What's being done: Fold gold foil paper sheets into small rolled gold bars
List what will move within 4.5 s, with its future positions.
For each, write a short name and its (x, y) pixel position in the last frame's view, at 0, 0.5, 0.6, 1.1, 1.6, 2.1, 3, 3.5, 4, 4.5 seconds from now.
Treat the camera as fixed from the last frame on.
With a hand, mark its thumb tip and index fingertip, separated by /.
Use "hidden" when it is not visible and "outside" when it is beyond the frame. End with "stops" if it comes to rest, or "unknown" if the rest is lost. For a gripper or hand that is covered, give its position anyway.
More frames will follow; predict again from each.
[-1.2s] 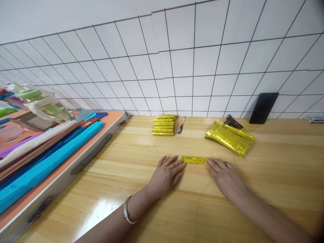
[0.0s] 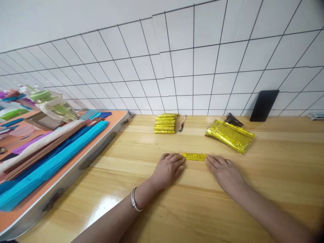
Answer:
left hand: (183, 167)/(187, 160) (183, 168)/(187, 161) (183, 168)/(187, 161) (184, 169)/(187, 162) (183, 169)/(186, 162) (183, 169)/(187, 161) (184, 170)/(187, 161) (219, 189)/(210, 155) (187, 179)/(185, 156) (198, 174)/(195, 153)
right hand: (217, 168)/(206, 161) (217, 168)/(206, 161) (216, 168)/(206, 161) (193, 157)/(198, 152) (200, 157)/(205, 151) (213, 158)/(216, 149) (209, 165)/(199, 160) (210, 168)/(201, 160) (212, 165)/(199, 158) (211, 165)/(200, 158)

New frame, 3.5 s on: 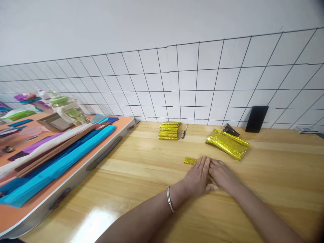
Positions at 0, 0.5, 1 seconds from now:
left hand: (219, 190)/(211, 160) (189, 181)/(187, 160) (199, 177)/(197, 157)

